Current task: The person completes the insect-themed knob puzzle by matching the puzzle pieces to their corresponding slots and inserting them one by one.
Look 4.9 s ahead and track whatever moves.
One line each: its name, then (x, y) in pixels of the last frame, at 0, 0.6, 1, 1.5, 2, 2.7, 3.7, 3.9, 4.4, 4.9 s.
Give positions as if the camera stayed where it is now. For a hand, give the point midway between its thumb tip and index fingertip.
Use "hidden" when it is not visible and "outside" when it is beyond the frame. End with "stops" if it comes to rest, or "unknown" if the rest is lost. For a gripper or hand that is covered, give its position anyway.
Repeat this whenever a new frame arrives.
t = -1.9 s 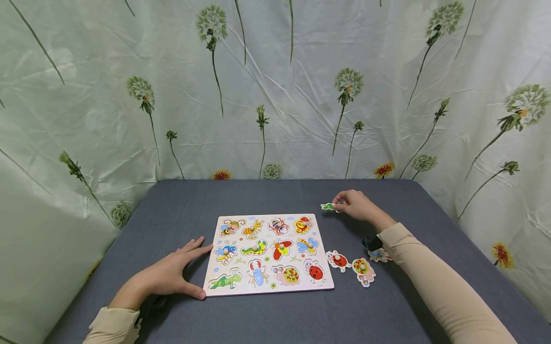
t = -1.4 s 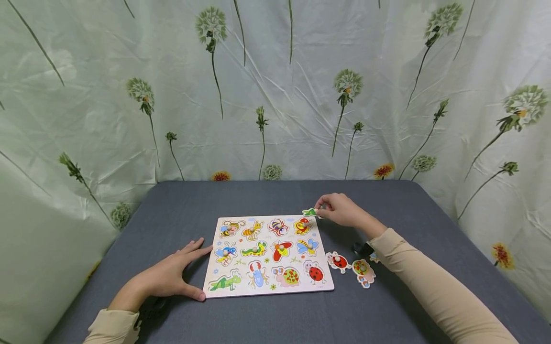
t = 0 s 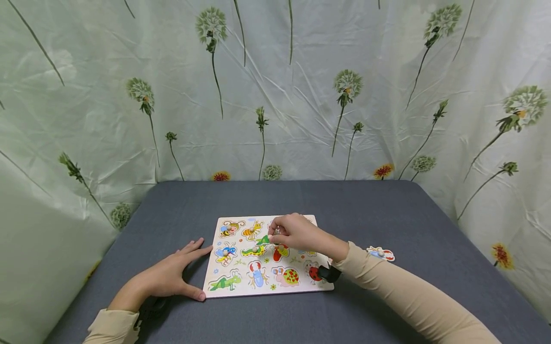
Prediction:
green grasshopper puzzle piece: (265, 241) (253, 250) (244, 258) (234, 266) (227, 274) (222, 281) stops
right hand: (267, 242) (254, 253) (245, 260) (236, 268) (228, 275) (223, 283) (223, 286) (222, 285) (231, 277) (266, 258)

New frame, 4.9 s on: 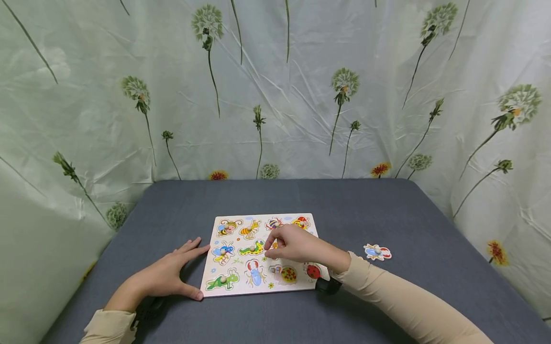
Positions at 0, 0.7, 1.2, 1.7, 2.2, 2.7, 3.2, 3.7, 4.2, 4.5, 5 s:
right hand: (263, 257) (309, 243) (330, 241) (350, 242) (369, 249) (374, 253) (376, 255) (375, 250) (369, 249) stops

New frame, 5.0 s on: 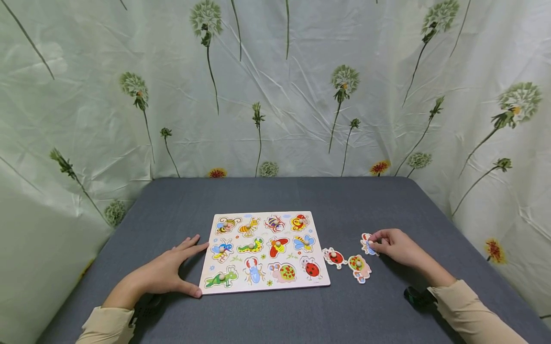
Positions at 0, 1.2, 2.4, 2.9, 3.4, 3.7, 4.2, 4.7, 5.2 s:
blue stag beetle puzzle piece: (369, 244) (341, 233) (279, 255) (264, 264) (256, 268) (254, 270) stops
right hand: (368, 247) (339, 236) (278, 259) (263, 267) (255, 272) stops

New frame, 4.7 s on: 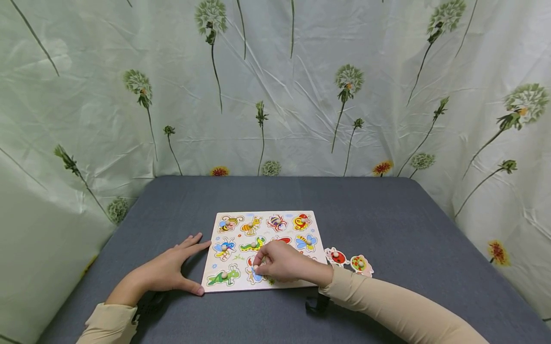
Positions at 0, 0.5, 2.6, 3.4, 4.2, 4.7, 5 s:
pink and yellow snail puzzle piece: (362, 266) (362, 266) (362, 266) (363, 269) (364, 259) (364, 253) (364, 252)
right hand: (254, 274) (254, 273) (352, 264) (359, 269) (361, 259) (364, 253) (364, 252)

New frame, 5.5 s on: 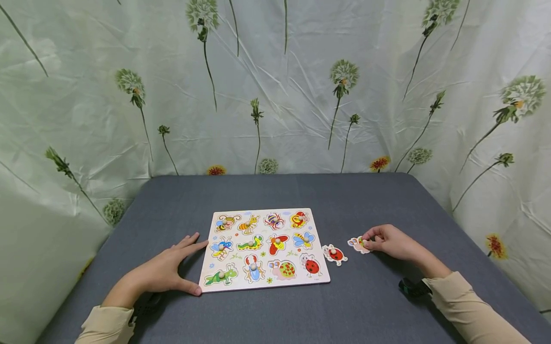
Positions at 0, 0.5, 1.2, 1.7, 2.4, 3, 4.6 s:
pink and yellow snail puzzle piece: (360, 245) (360, 243) (360, 242) (355, 238) (328, 246) (311, 254) (284, 268)
right hand: (362, 246) (362, 246) (362, 243) (355, 241) (329, 247) (310, 258) (283, 270)

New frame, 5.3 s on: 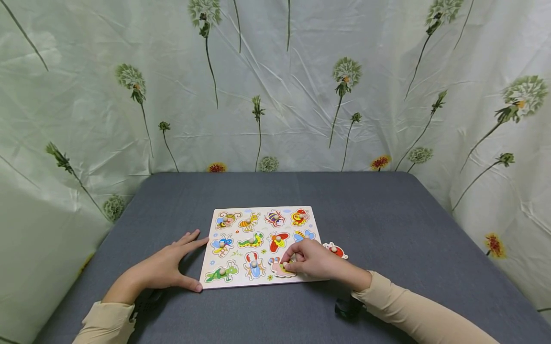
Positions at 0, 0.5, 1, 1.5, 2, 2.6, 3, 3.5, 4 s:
right hand: (282, 271) (283, 272) (284, 270) (310, 252) (324, 248) (330, 251) stops

